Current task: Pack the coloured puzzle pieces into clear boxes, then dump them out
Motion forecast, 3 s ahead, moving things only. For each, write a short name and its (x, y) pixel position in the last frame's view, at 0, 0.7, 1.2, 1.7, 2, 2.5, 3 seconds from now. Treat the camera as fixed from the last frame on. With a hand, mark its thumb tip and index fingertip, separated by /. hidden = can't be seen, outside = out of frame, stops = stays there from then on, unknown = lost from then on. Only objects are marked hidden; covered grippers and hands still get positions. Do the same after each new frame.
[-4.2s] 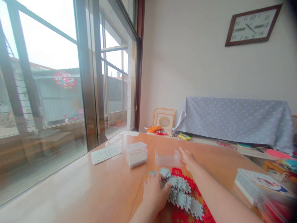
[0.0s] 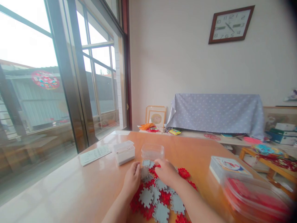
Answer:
pile of red and grey puzzle pieces: (161, 192) (152, 206) (156, 211) (158, 209) (164, 216) outside outside
bunch of red puzzle pieces: (255, 200) (255, 200) (255, 200) (255, 200) (255, 200) (255, 200) (237, 187)
left hand: (140, 165)/(142, 164) (142, 177)/(143, 169) (157, 187)/(154, 173) (151, 181)/(153, 182) (154, 178)/(155, 180) stops
right hand: (158, 168)/(154, 163) (155, 170)/(151, 161) (178, 212)/(180, 187) (177, 190)/(174, 190) (178, 180)/(177, 176) (232, 195)/(233, 186) (241, 198)/(237, 190)

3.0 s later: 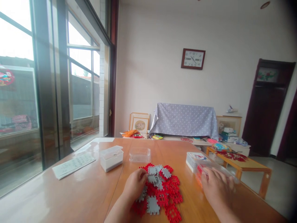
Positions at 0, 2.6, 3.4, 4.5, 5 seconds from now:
clear plastic box for red pieces: (214, 173) (147, 177) (148, 174) (146, 174) (144, 171)
clear plastic lid: (217, 170) (150, 170) (151, 167) (159, 163) (163, 167)
bunch of red puzzle pieces: (204, 170) (147, 178) (149, 176) (147, 175) (145, 175)
left hand: (146, 176)/(147, 178) (144, 170)/(142, 166) (145, 165)/(143, 164) (139, 162)/(149, 165) unknown
right hand: (206, 175)/(204, 171) (158, 183)/(154, 182) (159, 181)/(154, 176) (169, 169)/(167, 168) (174, 165)/(171, 168)

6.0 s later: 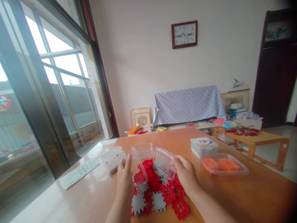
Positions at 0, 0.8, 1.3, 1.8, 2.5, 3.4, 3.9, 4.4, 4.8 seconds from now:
clear plastic box for red pieces: (138, 166) (120, 166) (126, 167) (130, 168) (133, 164) (132, 163) (136, 161) (139, 156) (143, 148)
clear plastic lid: (164, 163) (164, 164) (161, 165) (159, 162) (145, 164) (162, 150) stops
left hand: (129, 156)/(128, 157) (107, 161)/(115, 158) (108, 165)/(121, 163) (113, 164)/(122, 164) (119, 165)/(127, 162) (119, 164)/(125, 164) (122, 162)/(126, 162) (124, 161)/(124, 163) (117, 164)/(116, 165)
right hand: (174, 157)/(171, 161) (176, 156)/(174, 160) (176, 157)/(175, 160) (177, 157)/(176, 159) (163, 157)/(163, 158) (172, 144)/(173, 145) (164, 142)/(165, 141) (144, 159)/(144, 157) (149, 147)/(148, 145)

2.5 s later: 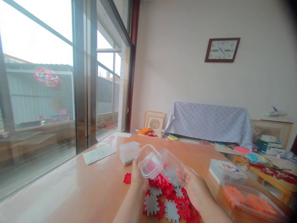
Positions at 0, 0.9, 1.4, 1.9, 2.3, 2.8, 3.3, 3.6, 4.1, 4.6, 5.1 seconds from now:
pile of red and grey puzzle pieces: (168, 199) (168, 199) (168, 199) (168, 199) (168, 199) (168, 199) (168, 195) (171, 201) (174, 198) (172, 197) (172, 195)
clear plastic box for red pieces: (149, 162) (148, 161) (152, 160) (157, 157) (159, 150) (157, 152) stops
clear plastic lid: (173, 166) (181, 159) stops
bunch of red puzzle pieces: (160, 183) (160, 183) (160, 183) (160, 183) (160, 183) (160, 183) (162, 177) (166, 185) (170, 187) (168, 187) (167, 183)
left hand: (139, 158)/(147, 159) (139, 158)/(144, 159) (142, 157)/(144, 158) (145, 156)/(142, 158) (137, 157)/(135, 157) (140, 158)/(138, 158) (159, 179)/(154, 164) (163, 192)/(163, 176) (164, 170)/(161, 175) (161, 169)/(160, 168) (157, 180)/(159, 173)
right hand: (185, 166)/(183, 167) (189, 156)/(190, 157) (183, 151)/(182, 150) (163, 161)/(162, 159) (166, 151)/(165, 148) (168, 156)/(164, 153) (162, 173)/(159, 164) (171, 191)/(163, 174) (185, 172)/(182, 166) (186, 184)/(183, 171) (190, 189)/(183, 177)

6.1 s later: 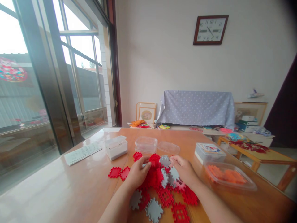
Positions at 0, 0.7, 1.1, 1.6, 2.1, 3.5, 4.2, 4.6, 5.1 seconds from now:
pile of red and grey puzzle pieces: (158, 183) (163, 186) (158, 185) (159, 182) (158, 182) (140, 191) (157, 187) (159, 186) (151, 190)
bunch of red puzzle pieces: (153, 174) (158, 179) (152, 175) (155, 173) (153, 172) (140, 185) (156, 182) (158, 182) (152, 185)
left hand: (151, 164)/(151, 159) (156, 174)/(158, 163) (145, 159)/(143, 152) (149, 166)/(147, 162) (140, 162)/(142, 159) unknown
right hand: (173, 160)/(171, 160) (174, 168)/(168, 160) (160, 183)/(160, 162) (164, 170)/(162, 168) (169, 162)/(168, 162) (147, 161)/(149, 162) (176, 158)/(174, 155) (193, 162)/(192, 157) (220, 182)/(219, 178)

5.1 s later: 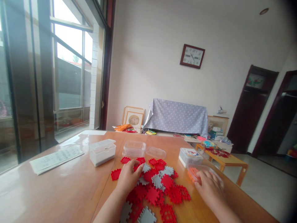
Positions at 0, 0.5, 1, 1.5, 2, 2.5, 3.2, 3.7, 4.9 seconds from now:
clear box of orange pieces: (202, 176) (202, 175) (161, 161) (134, 161) (130, 160) (128, 161) (131, 161) (126, 159) (130, 160)
clear plastic lid: (206, 172) (205, 171) (163, 157) (136, 156) (132, 155) (134, 154) (140, 152) (158, 144) (153, 152)
left hand: (142, 165)/(140, 166) (143, 166)/(141, 166) (137, 157)/(141, 162) (127, 155)/(138, 154) (122, 154)/(134, 152) (120, 154)/(135, 150) (122, 154)/(134, 152) (116, 154)/(126, 152) (125, 154)/(133, 153)
right hand: (200, 182)/(199, 179) (198, 179)/(197, 180) (165, 172)/(163, 174) (147, 171)/(142, 166) (135, 169)/(131, 171) (136, 165)/(132, 166) (147, 152)/(144, 156) (165, 144)/(164, 145) (158, 151)/(158, 152)

